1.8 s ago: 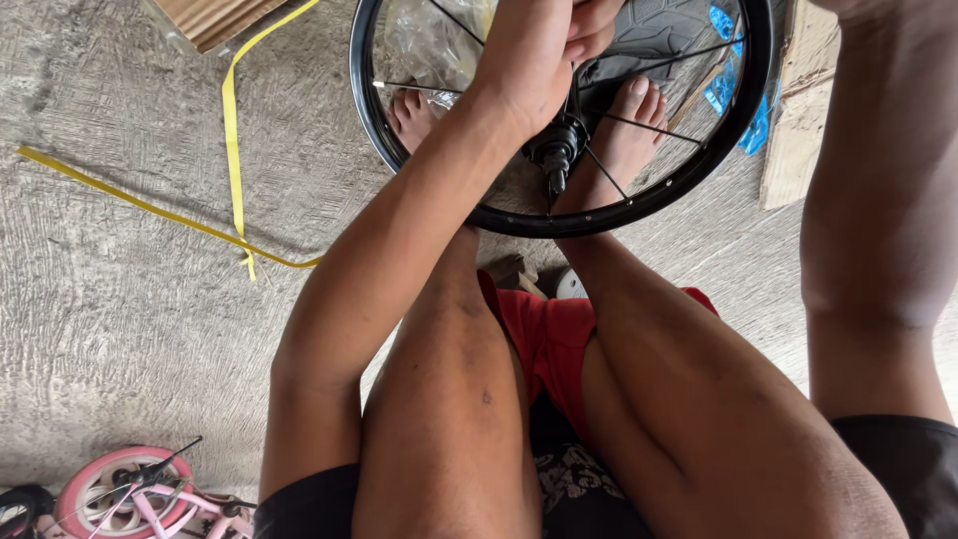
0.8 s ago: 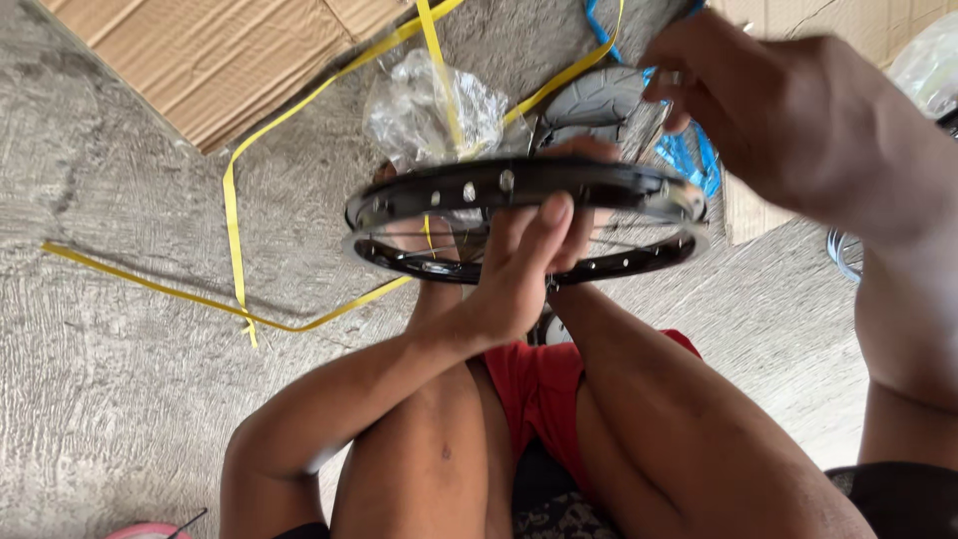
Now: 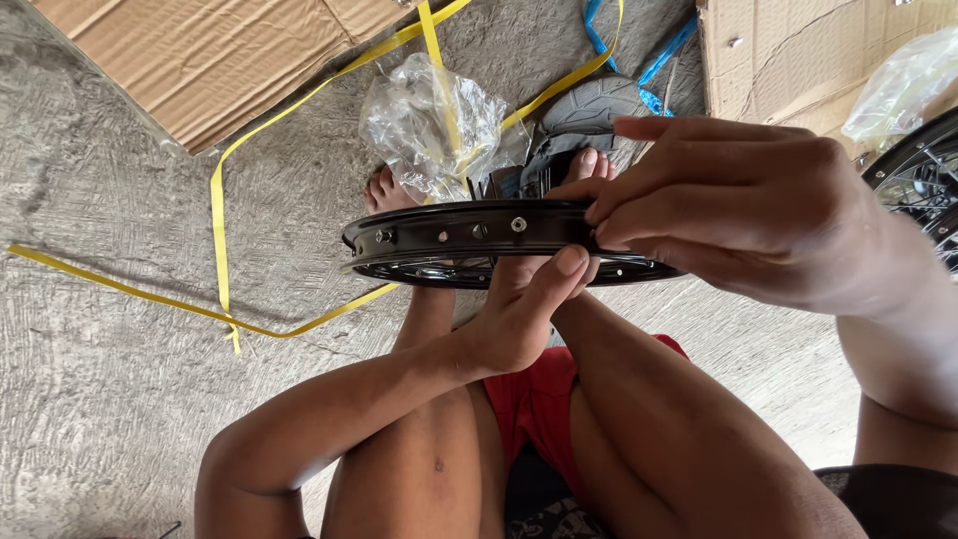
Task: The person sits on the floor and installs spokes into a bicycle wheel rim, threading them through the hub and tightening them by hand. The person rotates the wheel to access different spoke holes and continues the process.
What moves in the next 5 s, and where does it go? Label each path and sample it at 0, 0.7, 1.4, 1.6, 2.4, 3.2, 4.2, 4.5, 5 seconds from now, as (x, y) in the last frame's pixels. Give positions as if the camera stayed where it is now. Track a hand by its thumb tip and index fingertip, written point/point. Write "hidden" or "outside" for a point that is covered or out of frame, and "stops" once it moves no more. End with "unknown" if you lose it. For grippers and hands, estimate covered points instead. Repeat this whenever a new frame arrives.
left hand: (581, 252)/(601, 187) (599, 254)/(600, 176) (606, 258)/(600, 176) (608, 256)/(610, 182) (606, 263)/(626, 209) (605, 263)/(619, 198) (604, 264)/(627, 210) (607, 266)/(624, 206) (607, 266)/(620, 200)
right hand: (640, 253)/(624, 226) (634, 254)/(644, 234) (648, 258)/(641, 228) (650, 262)/(635, 229) (643, 253)/(629, 220) (649, 261)/(632, 219) (644, 263)/(635, 218) (656, 265)/(636, 224) (654, 272)/(645, 228)

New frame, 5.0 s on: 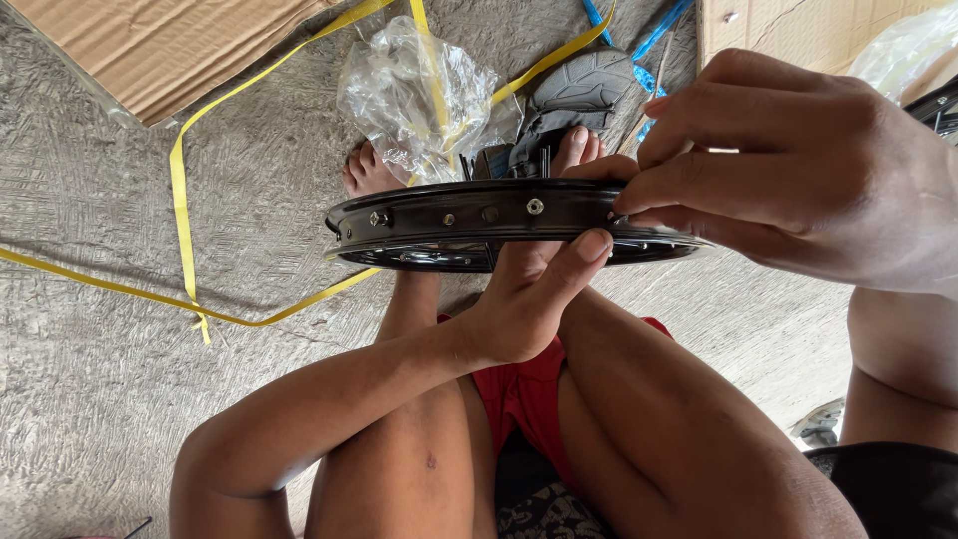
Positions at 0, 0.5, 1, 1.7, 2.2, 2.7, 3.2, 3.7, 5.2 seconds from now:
black spoked bicycle wheel: (512, 223) (508, 224) (509, 224) (510, 224) (509, 221) (507, 206) (516, 192) stops
left hand: (597, 241)/(610, 169) (596, 239)/(641, 216) (598, 239)/(624, 186) (595, 239)/(596, 159) (602, 231)/(601, 159) (651, 210)/(679, 147) (677, 174)/(732, 97) (706, 155)/(762, 102) (686, 168)/(751, 75)
right hand: (649, 245)/(641, 198) (626, 238)/(648, 191) (648, 237)/(635, 189) (650, 233)/(634, 183) (637, 230)/(629, 183) (729, 168)/(703, 129) (867, 70)/(859, 39) (893, 64)/(884, 21) (855, 82)/(837, 56)

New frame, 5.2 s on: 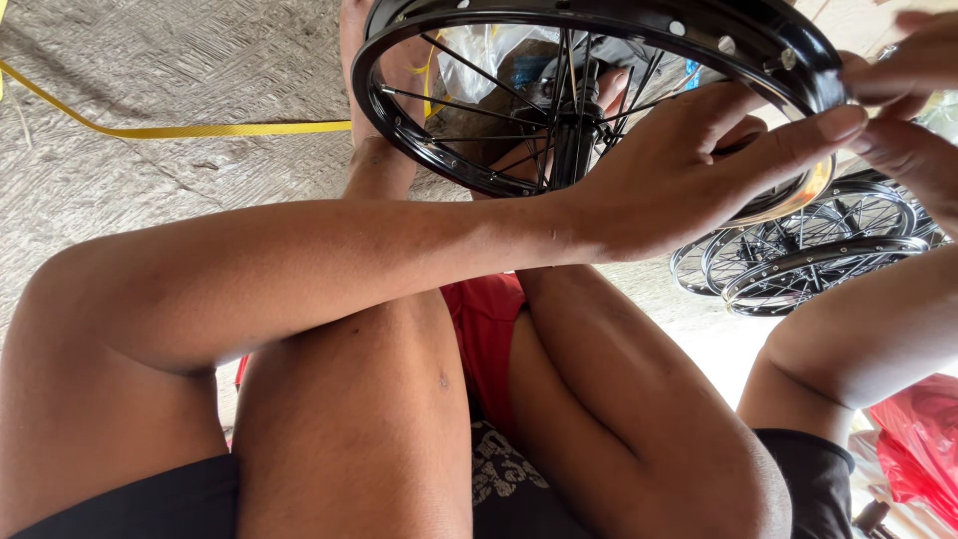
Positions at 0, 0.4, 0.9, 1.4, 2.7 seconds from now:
black spoked bicycle wheel: (587, 97) (587, 97) (587, 96) (587, 88) (614, 105)
left hand: (839, 141)/(850, 88) (812, 138)/(830, 103) (827, 122)/(808, 127) (755, 121)/(768, 79) (700, 65)/(708, 69)
right hand: (839, 141)/(837, 113) (826, 125)/(820, 102) (817, 152)/(835, 110) (855, 120)/(804, 55) (785, 80)/(732, 86)

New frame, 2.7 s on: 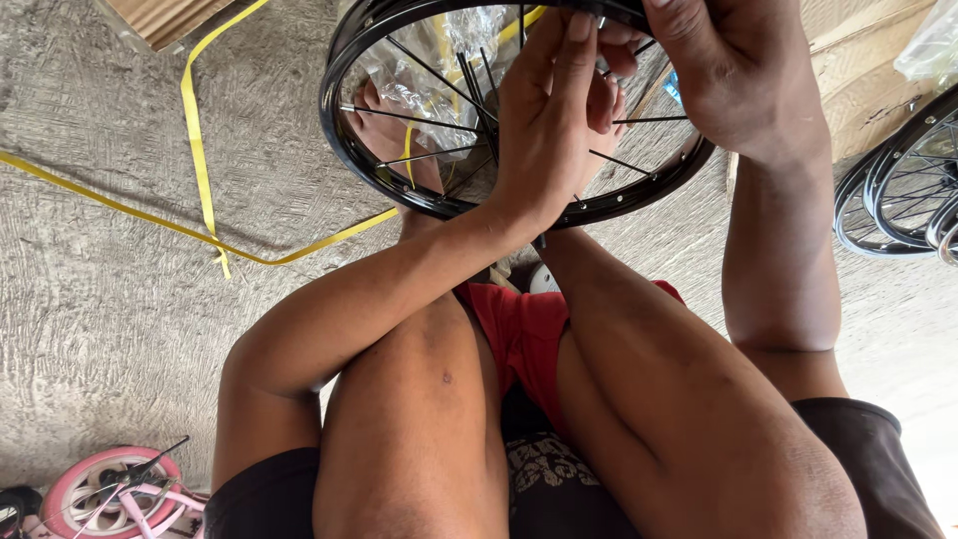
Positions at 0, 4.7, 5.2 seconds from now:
black spoked bicycle wheel: (524, 102) (535, 75) (535, 74)
left hand: (587, 28)/(619, 21) (524, 14)/(524, 31) (520, 2)/(521, 27)

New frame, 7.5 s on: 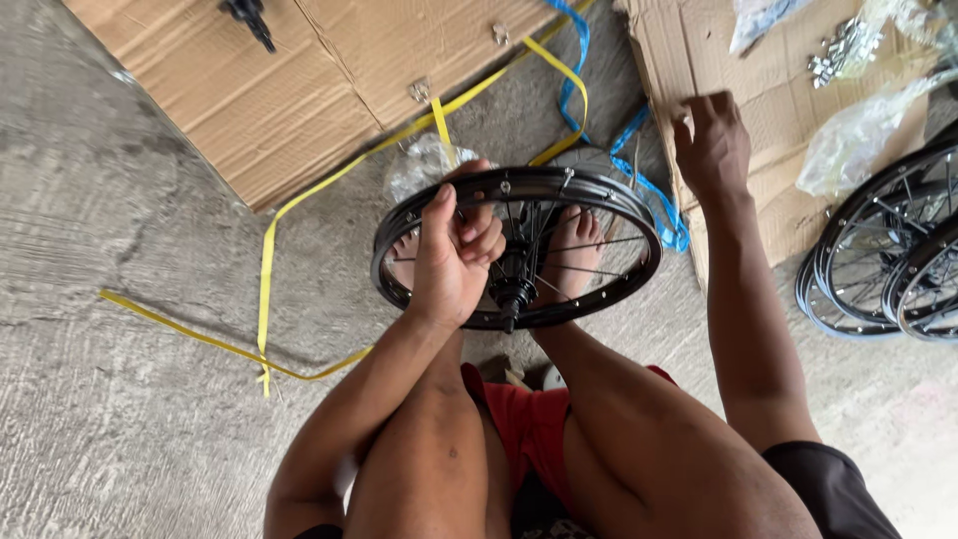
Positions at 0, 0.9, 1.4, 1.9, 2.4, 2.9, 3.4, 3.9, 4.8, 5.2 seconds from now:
left hand: (447, 188)/(487, 169) (435, 206)/(483, 227) (434, 207)/(487, 229) (440, 204)/(486, 230) (440, 204)/(483, 228) (444, 207)/(495, 226) (443, 207)/(502, 216) (436, 206)/(503, 216) (430, 203)/(498, 219) (423, 201)/(500, 217)
right hand: (680, 121)/(683, 104) (460, 196)/(451, 180) (453, 203)/(443, 186) (448, 208)/(434, 185) (445, 204)/(475, 181) (451, 209)/(472, 186) (439, 212)/(432, 202) (431, 214)/(446, 193) (441, 206)/(431, 199) (445, 201)/(436, 195)

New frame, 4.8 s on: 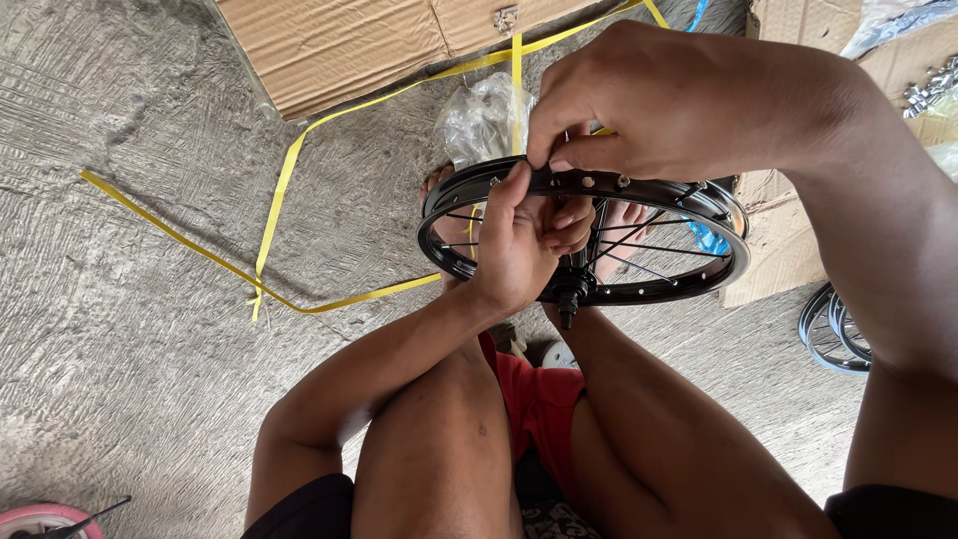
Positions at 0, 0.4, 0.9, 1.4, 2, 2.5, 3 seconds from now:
left hand: (516, 164)/(585, 197) (510, 160)/(586, 196) (509, 160)/(585, 196) (518, 163)/(582, 203) (521, 162)/(587, 190) (522, 163)/(581, 201) (531, 152)/(589, 198)
right hand: (550, 174)/(535, 162) (556, 170)/(543, 160) (552, 174)/(549, 157) (559, 183)/(545, 170) (547, 186)/(585, 159) (545, 180)/(569, 149) (555, 144)/(552, 116)

